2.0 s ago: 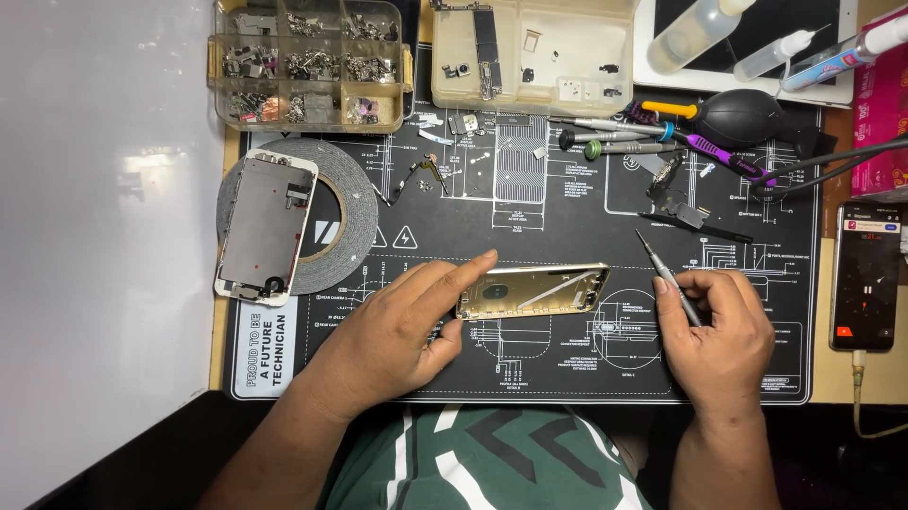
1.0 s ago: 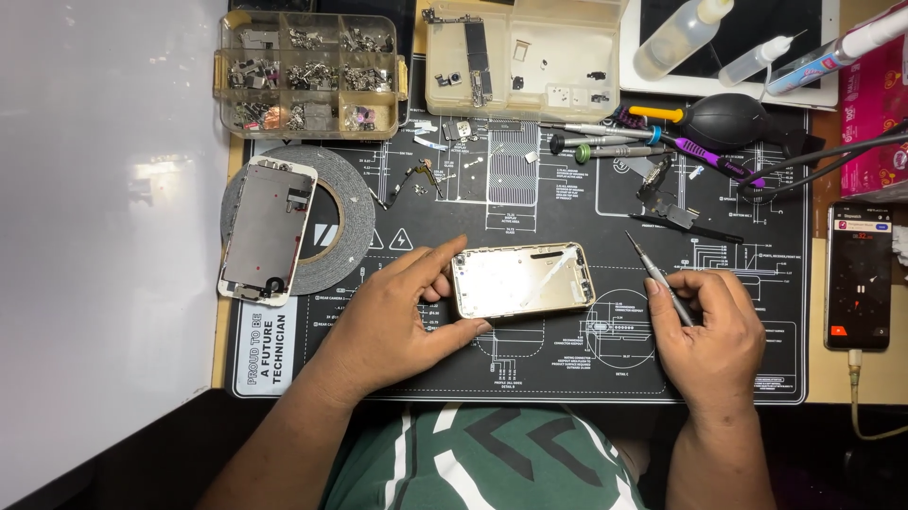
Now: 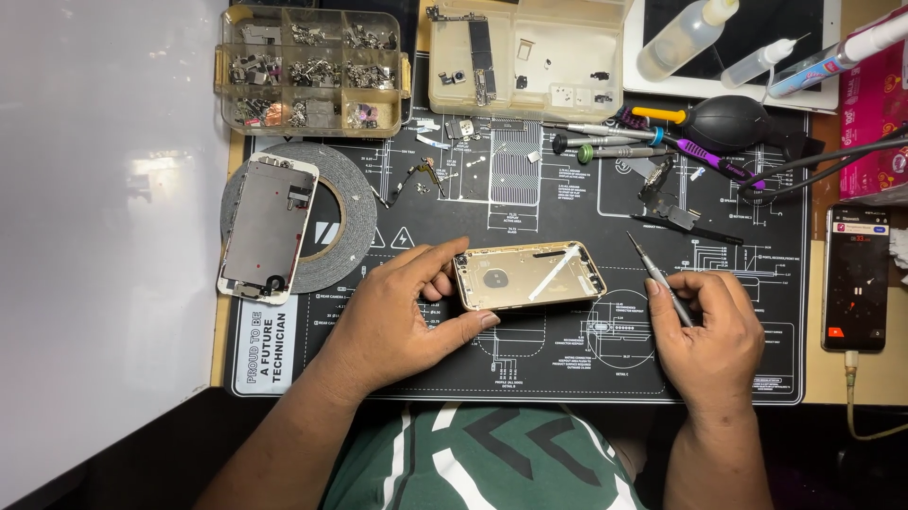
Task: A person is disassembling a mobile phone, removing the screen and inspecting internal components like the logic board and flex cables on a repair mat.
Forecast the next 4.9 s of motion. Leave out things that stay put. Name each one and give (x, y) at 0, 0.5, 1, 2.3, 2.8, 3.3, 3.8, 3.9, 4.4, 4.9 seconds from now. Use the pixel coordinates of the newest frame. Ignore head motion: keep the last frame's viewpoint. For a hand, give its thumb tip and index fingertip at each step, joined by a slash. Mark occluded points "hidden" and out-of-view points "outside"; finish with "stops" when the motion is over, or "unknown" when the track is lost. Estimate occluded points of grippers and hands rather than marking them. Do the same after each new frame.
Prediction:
left hand: (490, 322)/(471, 243) (491, 321)/(471, 242) (486, 326)/(472, 243) (469, 319)/(473, 243) (461, 314)/(482, 252) (461, 315)/(483, 254) (459, 313)/(484, 252) (460, 313)/(482, 248) (475, 332)/(475, 243) (494, 338)/(480, 259)

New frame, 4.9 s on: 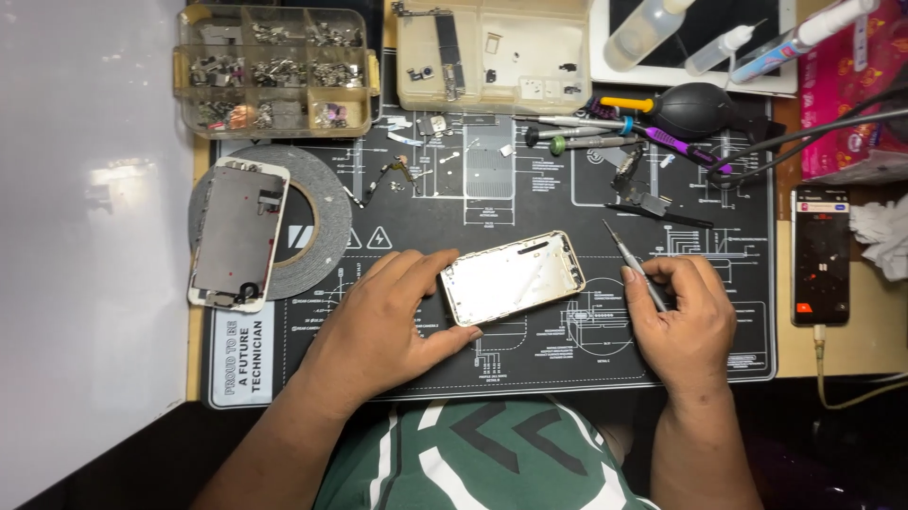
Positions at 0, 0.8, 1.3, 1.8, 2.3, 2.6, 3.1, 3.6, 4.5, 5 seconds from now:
gold phone back housing: (512, 279) (516, 275) (514, 278) (507, 278) (497, 260) (500, 264) (510, 269) stops
black and gold charging port flex cable: (633, 188) (633, 188) (633, 188) (633, 188) (633, 188) (633, 188) (637, 190) (521, 110) (551, 164) (547, 160)
left hand: (474, 333)/(456, 255) (481, 328)/(455, 259) (484, 337)/(454, 238) (479, 329)/(461, 243) (487, 322)/(451, 237) (497, 340)/(459, 245) (492, 308)/(484, 263) (511, 108)/(504, 84) (545, 198)/(529, 106) (533, 171)/(528, 146)
right hand: (633, 270)/(645, 277) (632, 268)/(646, 276) (635, 268)/(647, 275) (636, 273)/(643, 278) (673, 257)/(677, 232) (665, 207)/(677, 179) (657, 202)/(657, 178) (535, 159)/(554, 133) (581, 148)/(585, 170) (575, 149)/(578, 171)

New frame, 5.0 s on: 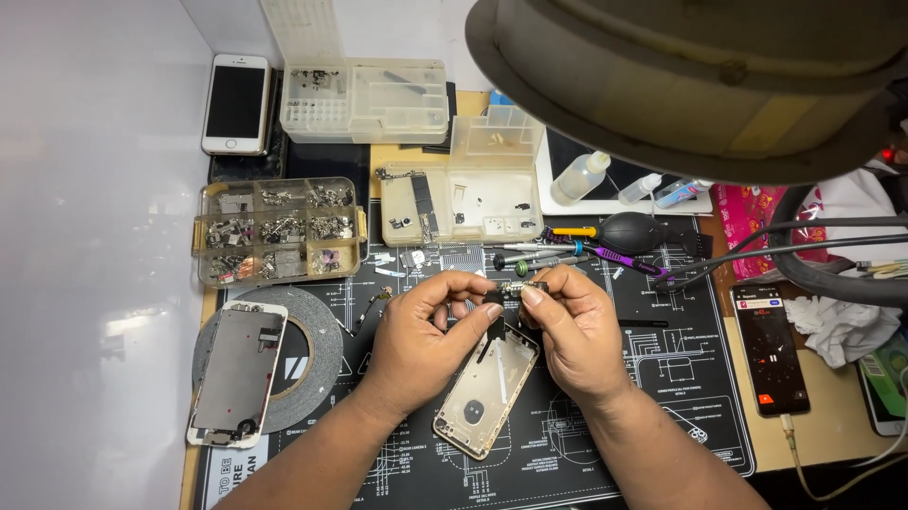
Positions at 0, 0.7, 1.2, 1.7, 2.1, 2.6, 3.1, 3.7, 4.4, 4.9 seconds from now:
black and gold charging port flex cable: (508, 297) (509, 295) (511, 293) (497, 321) (497, 307) (494, 321) (490, 309) (492, 305) stops
left hand: (495, 312)/(490, 290) (495, 308)/(497, 313) (493, 302)/(495, 300) (475, 285)/(500, 280) (490, 307)/(489, 273) (483, 315)/(506, 287) (477, 303)/(482, 266) (475, 303)/(477, 276) (473, 299)/(475, 272) (484, 301)/(482, 277)
right hand: (530, 288)/(535, 306) (532, 290)/(539, 306) (535, 285)/(541, 303) (510, 330)/(510, 321) (547, 301)/(542, 276) (519, 292)/(523, 266) (525, 282)/(533, 265) (526, 287)/(524, 269) (524, 287)/(527, 258) (524, 292)/(530, 261)

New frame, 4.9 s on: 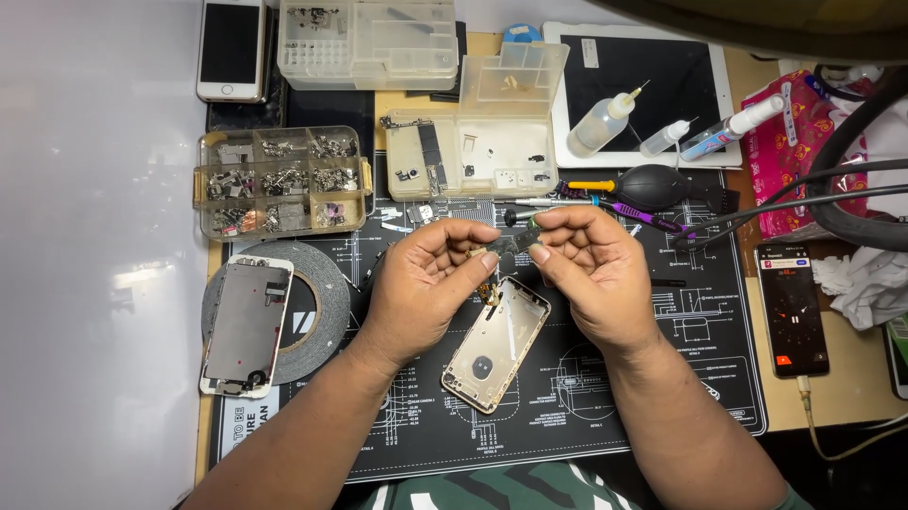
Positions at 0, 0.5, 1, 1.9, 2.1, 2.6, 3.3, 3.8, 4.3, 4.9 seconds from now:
left hand: (494, 257)/(493, 232) (492, 257)/(494, 232) (491, 258)/(490, 228) (492, 260)/(494, 235) (484, 258)/(495, 230) (449, 234)/(479, 219) (449, 230)/(478, 219) (448, 231)/(475, 218) (504, 288)/(498, 223) (495, 284)/(497, 240)
right hand: (537, 249)/(544, 216) (538, 249)/(545, 217) (539, 248)/(546, 218) (541, 246)/(550, 216) (541, 243)/(551, 214) (542, 241)/(552, 214) (542, 242)/(552, 214) (543, 242)/(553, 214) (558, 234)/(569, 210) (552, 237)/(564, 214)

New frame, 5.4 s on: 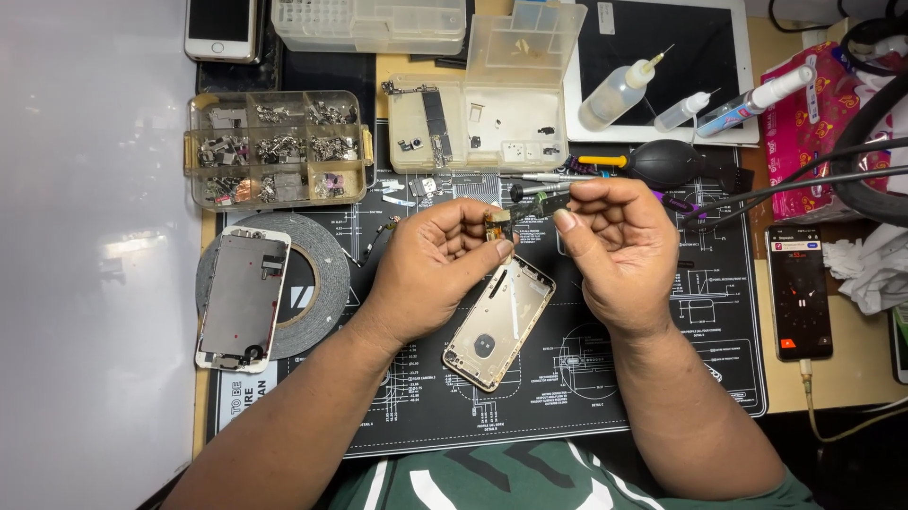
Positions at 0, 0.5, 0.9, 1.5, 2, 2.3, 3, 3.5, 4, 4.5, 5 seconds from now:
silver precision screwdriver with red cap: hidden hidden hidden hidden hidden hidden hidden hidden hidden (619, 322) (662, 311)
black and gold charging port flex cable: (508, 218) (508, 218) (514, 242) (490, 229) (469, 227) (463, 229) (484, 221) (489, 225) (478, 236) (536, 321) (594, 341)
left hand: (503, 246)/(508, 218) (499, 231)/(506, 214) (507, 232)/(508, 213) (483, 226)/(485, 216) (459, 227)/(466, 218) (453, 227)/(462, 216) (462, 226)/(473, 214) (467, 231)/(479, 219) (455, 236)/(475, 231) (508, 324)/(541, 307) (575, 360)/(613, 354)
right hand: (568, 212)/(584, 186) (567, 212)/(583, 187) (548, 230)/(560, 203) (542, 229)/(539, 207) (547, 279)/(540, 269) (518, 286)/(513, 276) (513, 286)/(503, 275) (514, 283)/(505, 272) (569, 267)/(565, 257) (632, 332)/(628, 314) (671, 310)/(668, 299)

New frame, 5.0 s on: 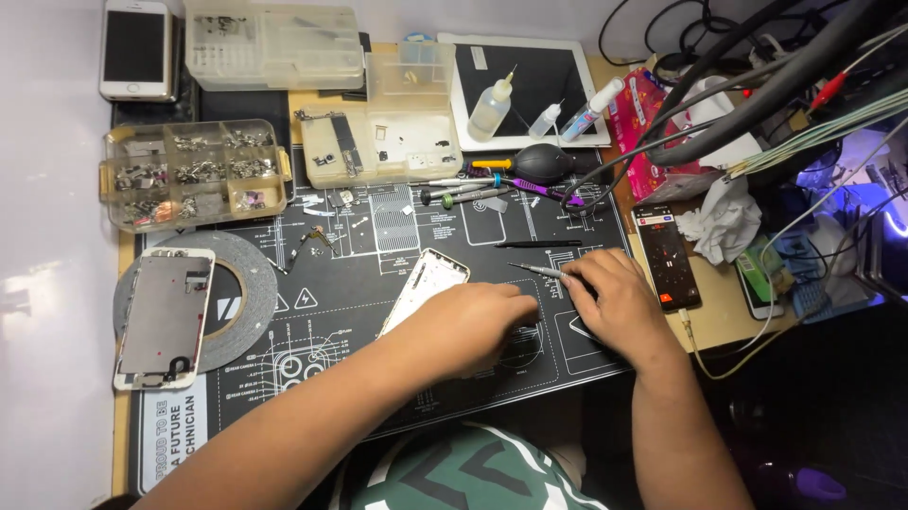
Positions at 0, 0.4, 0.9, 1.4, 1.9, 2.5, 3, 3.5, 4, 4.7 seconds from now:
gold phone back housing: (421, 295) (421, 295) (432, 306) (409, 326) stops
black and gold charging port flex cable: (500, 300) (537, 312) (511, 315) hidden hidden hidden hidden hidden hidden hidden
black tweezers: (541, 244) (533, 242) (518, 247) (477, 296) (462, 301) stops
left hand: (492, 326)/(523, 316) (509, 291)/(518, 284) (437, 344)/(415, 274) (407, 362)/(410, 317) (405, 358)/(409, 314) stops
right hand: (567, 278)/(564, 270) (541, 248)/(539, 240) (517, 255)/(503, 242) (474, 301)/(469, 290) (454, 302)/(450, 287) stops

